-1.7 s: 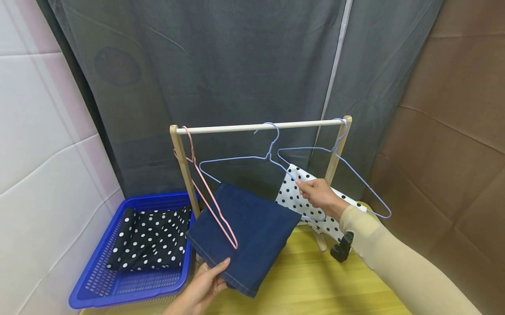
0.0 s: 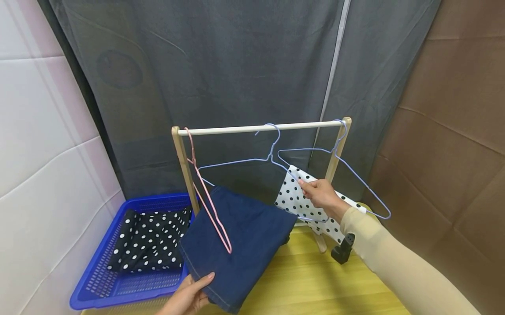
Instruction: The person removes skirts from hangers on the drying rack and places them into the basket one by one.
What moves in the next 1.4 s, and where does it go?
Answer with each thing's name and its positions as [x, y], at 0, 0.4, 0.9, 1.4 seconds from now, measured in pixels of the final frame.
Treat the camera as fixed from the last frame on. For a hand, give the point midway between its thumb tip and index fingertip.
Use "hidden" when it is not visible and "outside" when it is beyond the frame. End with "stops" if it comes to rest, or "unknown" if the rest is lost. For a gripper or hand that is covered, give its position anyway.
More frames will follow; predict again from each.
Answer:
left hand: [206, 269] [202, 273] [198, 277] [192, 275]

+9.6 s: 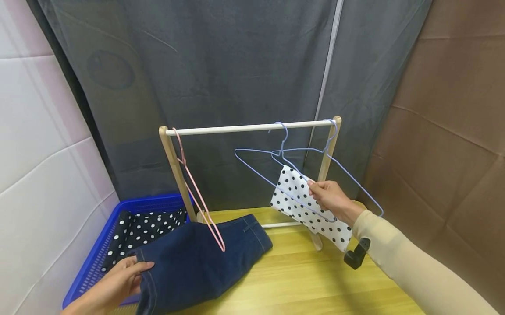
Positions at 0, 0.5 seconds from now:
left hand: [142, 264] [141, 254]

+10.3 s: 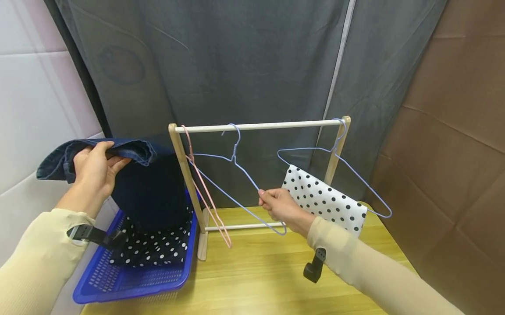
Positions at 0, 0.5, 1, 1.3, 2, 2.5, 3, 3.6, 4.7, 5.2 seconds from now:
dark blue denim skirt: [134, 177] [132, 184] [131, 195] [131, 212] [141, 225] [143, 225] [146, 224] [149, 222] [151, 222] [153, 225]
light blue wire hanger: [237, 179] [232, 181] [232, 181] [232, 180] [231, 180] [231, 181] [229, 180] [225, 180] [221, 181] [217, 181]
left hand: [104, 140] [99, 151] [99, 166] [102, 184] [122, 197] [124, 193] [128, 189] [132, 187] stops
right hand: [249, 198] [245, 198] [244, 199] [245, 199] [244, 199] [244, 199] [241, 198] [237, 199] [229, 199] [225, 199]

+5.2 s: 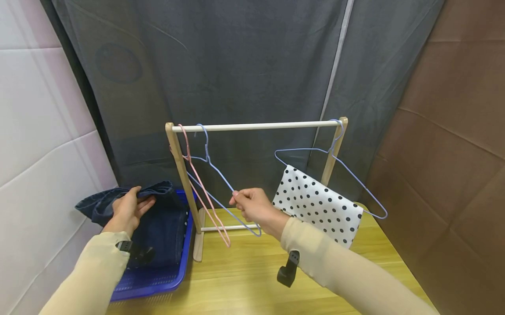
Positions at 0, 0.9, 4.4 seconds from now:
right hand: [222, 199] [222, 199] [211, 201]

